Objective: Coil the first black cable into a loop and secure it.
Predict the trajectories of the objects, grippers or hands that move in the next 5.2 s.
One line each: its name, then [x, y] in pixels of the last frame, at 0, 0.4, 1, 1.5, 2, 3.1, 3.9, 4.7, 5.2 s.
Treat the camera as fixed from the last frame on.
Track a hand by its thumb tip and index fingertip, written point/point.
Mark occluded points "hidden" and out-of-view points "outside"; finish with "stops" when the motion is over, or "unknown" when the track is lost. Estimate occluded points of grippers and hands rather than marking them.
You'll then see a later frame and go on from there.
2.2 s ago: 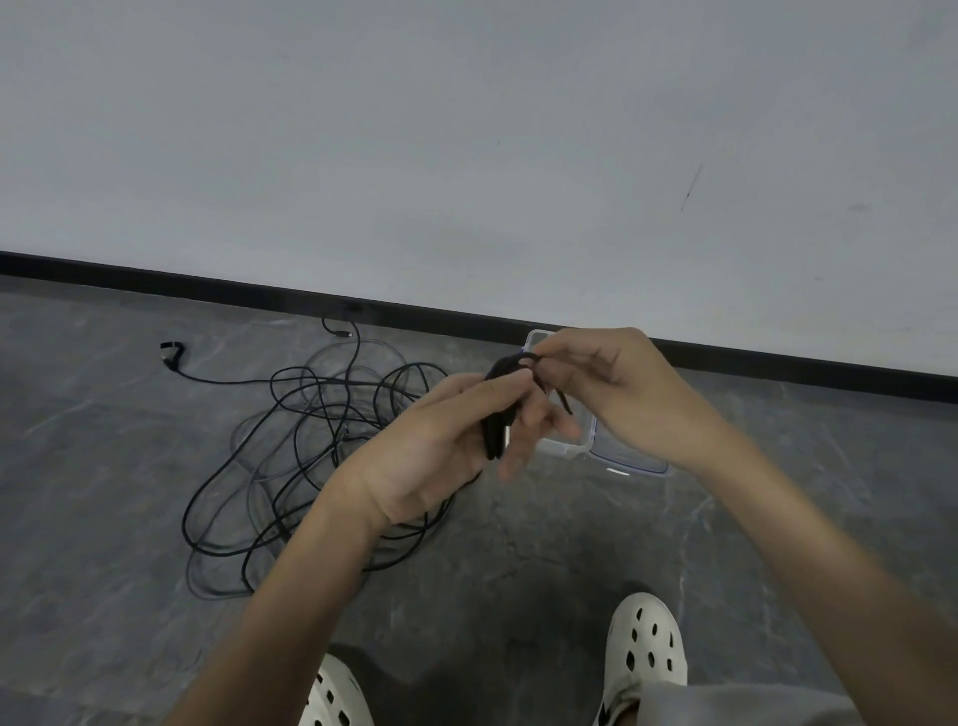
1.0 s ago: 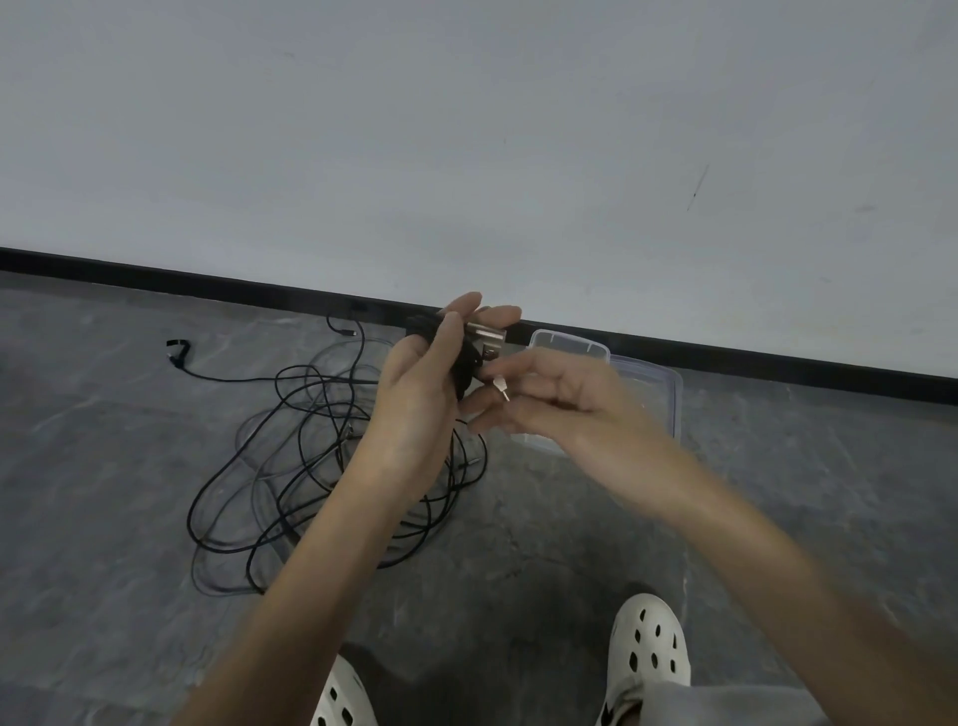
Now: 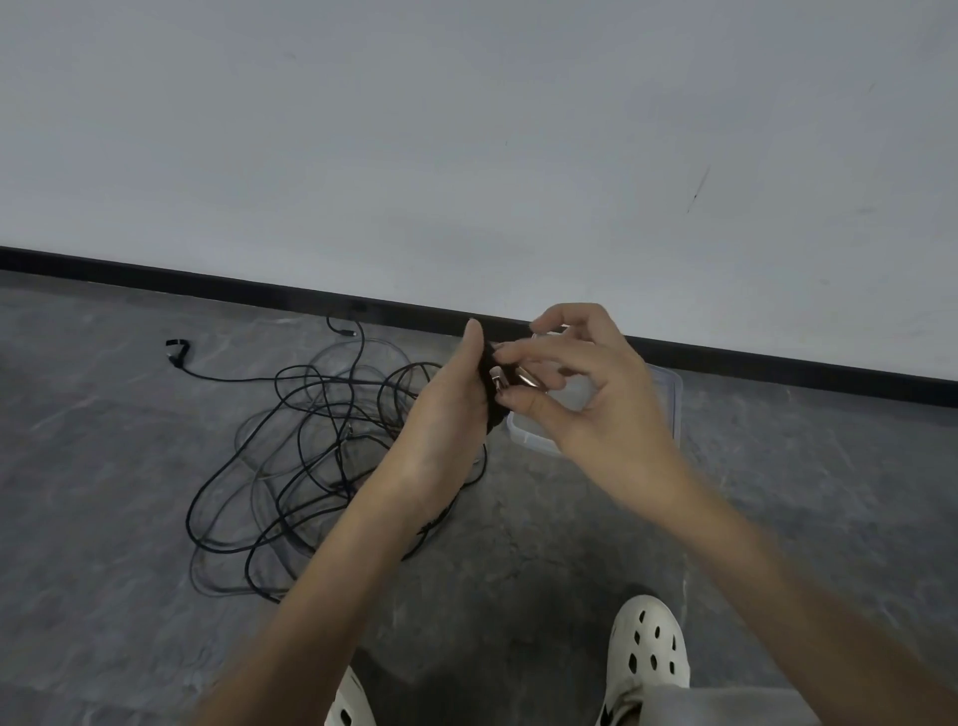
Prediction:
coiled black USB cable with silver plugs: [494, 383] [491, 361] [506, 387] [491, 385] [480, 368] [495, 380] [511, 379] [508, 367] [522, 372]
left hand: [483, 321]/[547, 369] [536, 358]/[563, 382] [499, 321]/[577, 385] [510, 333]/[531, 376] [455, 301]/[503, 332] [491, 346]/[514, 354] [525, 353]/[557, 367] [543, 384]/[566, 389] [555, 402]/[567, 406]
right hand: [496, 397]/[494, 355] [495, 396]/[500, 349] [513, 411]/[497, 354] [505, 432]/[485, 349] [476, 411]/[475, 362] [493, 403]/[508, 389] [518, 399]/[516, 356] [521, 401]/[527, 372] [539, 407]/[546, 403]

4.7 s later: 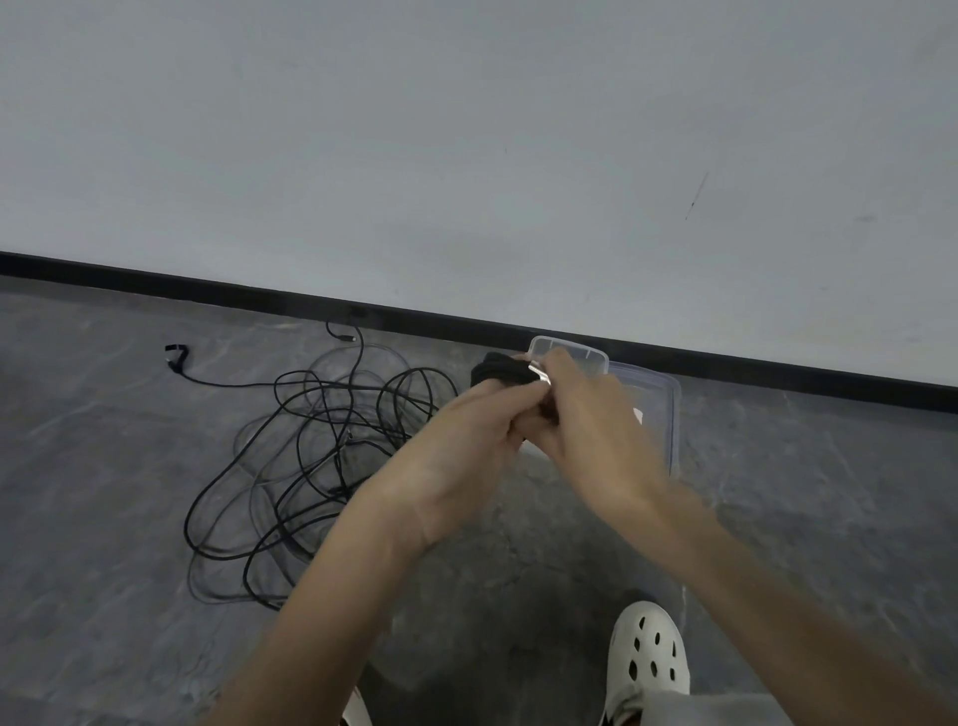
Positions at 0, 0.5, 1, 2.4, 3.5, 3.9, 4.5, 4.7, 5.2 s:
coiled black USB cable with silver plugs: [509, 374] [522, 379] [526, 384] [496, 387] [504, 392] [510, 395] [515, 394] stops
left hand: [543, 391]/[566, 395] [555, 409]/[567, 413] [550, 432]/[566, 426] [480, 346]/[476, 339] [492, 343]/[490, 343] [500, 345]/[505, 350] [493, 335]/[500, 341] [496, 339]/[501, 344] [505, 345]/[508, 346]
right hand: [521, 407]/[527, 378] [539, 413]/[546, 410] [537, 419]/[541, 415] [543, 398]/[535, 412] [505, 379]/[507, 363] [497, 376]/[484, 371] [515, 378]/[485, 373] [506, 396]/[482, 377] [505, 395]/[482, 377]

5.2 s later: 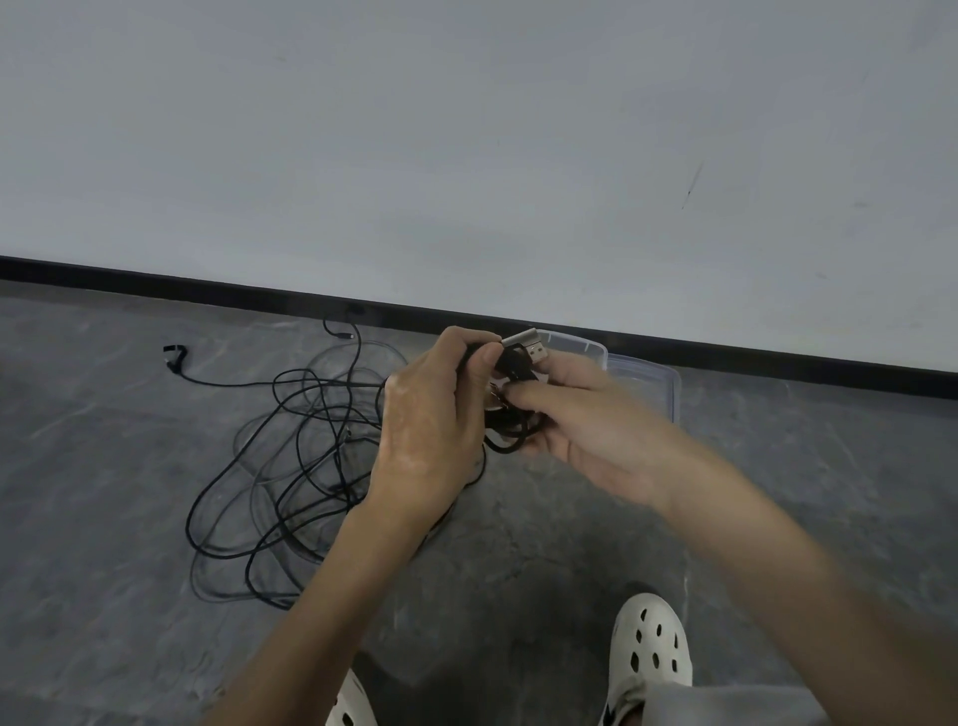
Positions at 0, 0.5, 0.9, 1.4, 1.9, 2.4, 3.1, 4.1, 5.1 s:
coiled black USB cable with silver plugs: [506, 395] [508, 393] [518, 382] [515, 374] [516, 382] [511, 377] [479, 365] [479, 366] [488, 367]
left hand: [493, 338]/[498, 340] [514, 352]/[514, 338] [567, 440]/[534, 334] [544, 392]/[526, 334] [488, 340]/[521, 340] [491, 339]/[524, 335] [459, 327]/[480, 331] [460, 325]/[481, 338] [470, 332]/[491, 329]
right hand: [496, 390]/[472, 372] [502, 394]/[490, 394] [521, 378]/[494, 373] [536, 357]/[509, 363] [531, 381]/[517, 376] [543, 370]/[538, 370] [565, 339]/[547, 320] [543, 338]/[525, 330] [545, 355]/[512, 376]

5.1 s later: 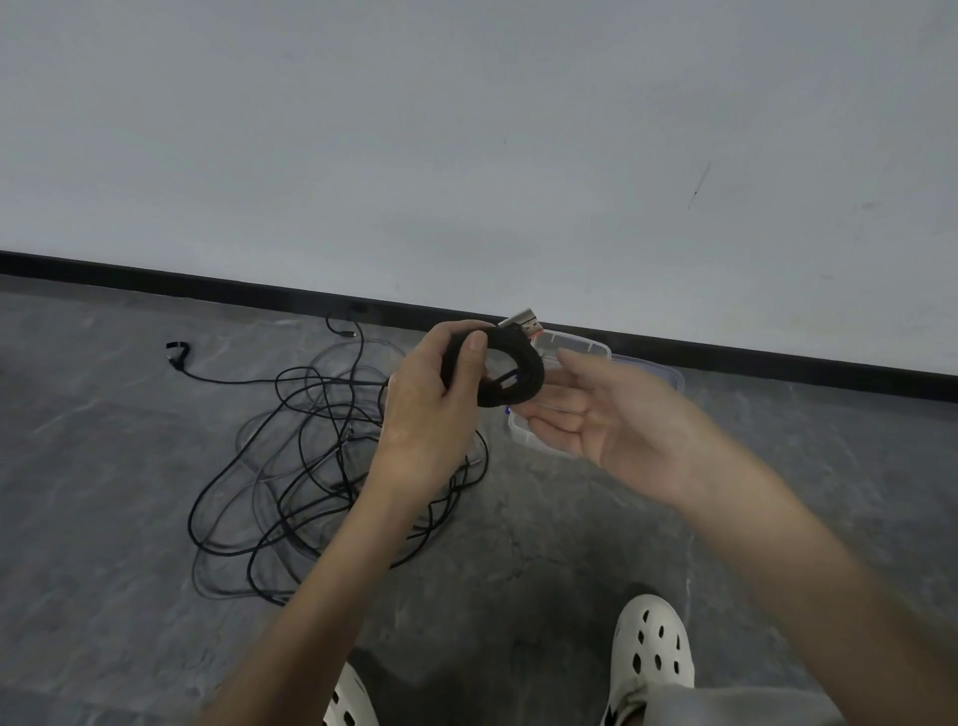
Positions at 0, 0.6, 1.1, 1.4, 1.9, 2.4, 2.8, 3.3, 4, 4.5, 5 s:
coiled black USB cable with silver plugs: [495, 365] [507, 379] [492, 353] [459, 346] [467, 350] [470, 347] [485, 350] [523, 359] [527, 375] [510, 355] [518, 356]
left hand: [478, 330]/[499, 328] [492, 343]/[505, 337] [467, 322]/[482, 332] [432, 312]/[440, 325] [453, 316]/[450, 322] [449, 311]/[454, 319] [466, 314]/[470, 314] [516, 338]/[516, 336] [519, 348]/[524, 344] [499, 327]/[503, 324] [515, 339]/[508, 336]
right hand: [553, 354]/[519, 375] [546, 334]/[525, 339] [566, 343]/[558, 357] [554, 356]/[552, 369] [505, 384]/[501, 361] [536, 374]/[516, 352] [509, 376]/[510, 346] [519, 353]/[527, 363] [530, 380]/[526, 350] [523, 355]/[520, 339] [537, 351]/[527, 328]

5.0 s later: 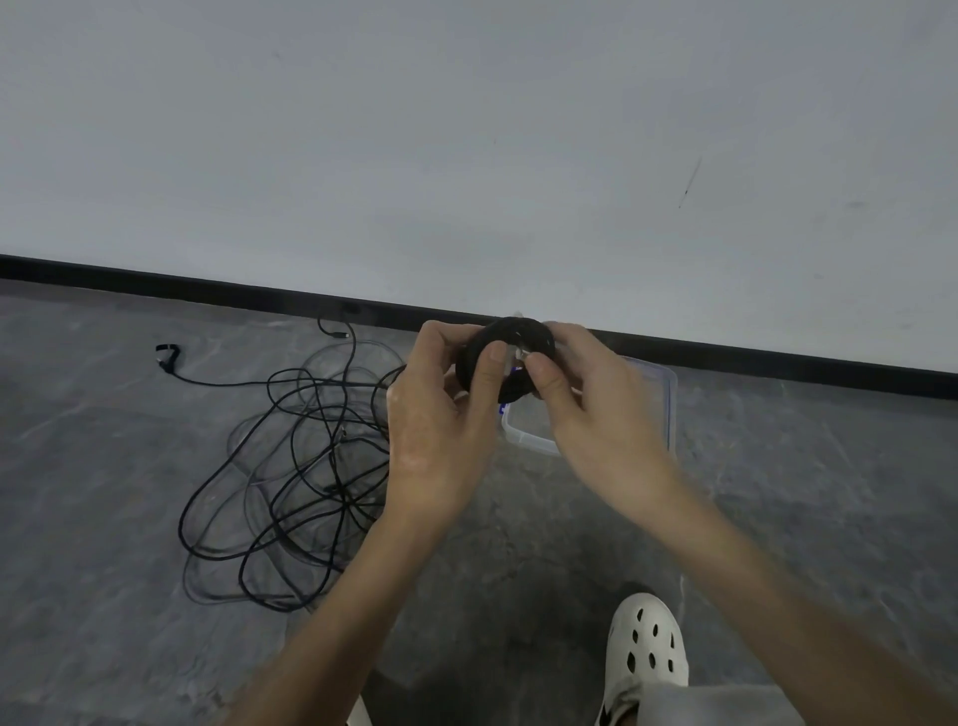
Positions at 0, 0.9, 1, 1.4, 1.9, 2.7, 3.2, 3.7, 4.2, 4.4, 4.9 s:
coiled black USB cable with silver plugs: [506, 358] [494, 364] [496, 365] [490, 363] [492, 368] [501, 374] [512, 374] [501, 380] [500, 382] [483, 370] [481, 370]
left hand: [503, 341]/[496, 337] [489, 341]/[496, 313] [490, 340]/[495, 313] [488, 340]/[490, 332] [496, 344]/[502, 329] [499, 358]/[506, 343] [527, 361]/[522, 344] [523, 365]/[523, 348] [508, 367]/[511, 361] [491, 353]/[486, 352] [489, 356]/[487, 345]
right hand: [525, 352]/[516, 329] [514, 356]/[503, 324] [513, 354]/[504, 329] [509, 353]/[499, 329] [509, 356]/[501, 334] [507, 366]/[503, 343] [526, 349]/[531, 349] [524, 367]/[507, 334] [555, 338]/[535, 335] [557, 338]/[541, 333] [545, 343]/[526, 322]

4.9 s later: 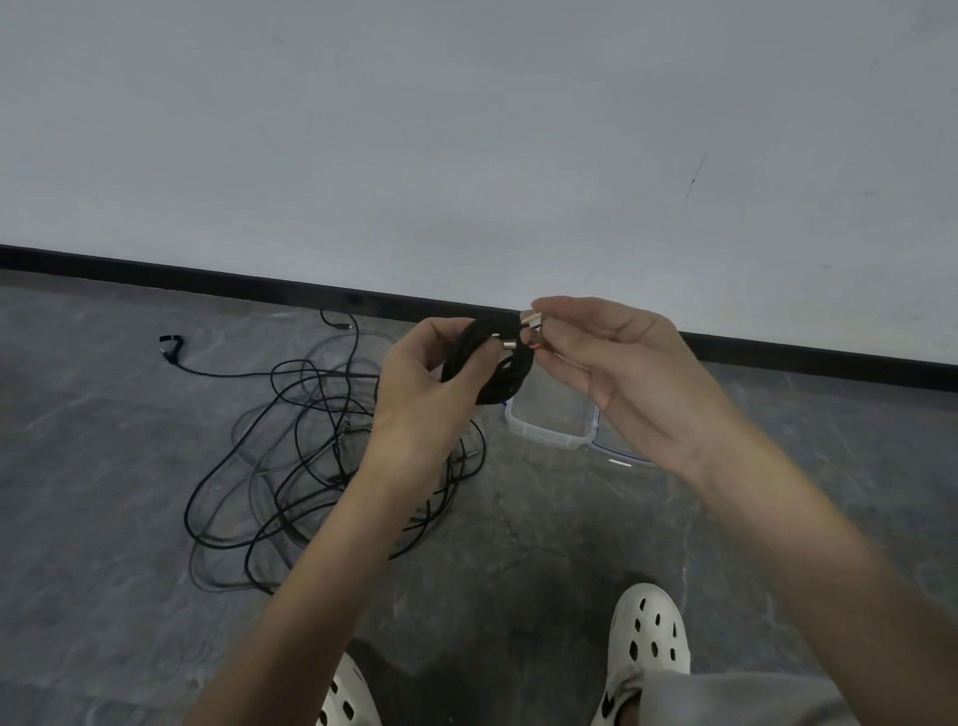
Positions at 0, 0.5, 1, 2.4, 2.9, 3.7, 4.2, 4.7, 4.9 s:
coiled black USB cable with silver plugs: [488, 358] [487, 361] [498, 356] [495, 352] [479, 342] [510, 343] [487, 357] [503, 384] [519, 384]
left hand: [496, 343]/[494, 332] [496, 342]/[496, 334] [485, 326]/[501, 318] [505, 348]/[496, 321] [488, 336]/[451, 287] [494, 338]/[470, 303] [493, 350]/[450, 285] [485, 384]/[493, 301] [511, 378]/[497, 294]
right hand: [553, 330]/[533, 309] [523, 360]/[520, 337] [548, 318]/[521, 315] [537, 337]/[530, 320] [553, 313]/[527, 342] [525, 342]/[527, 339] [554, 345]/[536, 341] [494, 378]/[517, 332] [509, 373]/[517, 357]

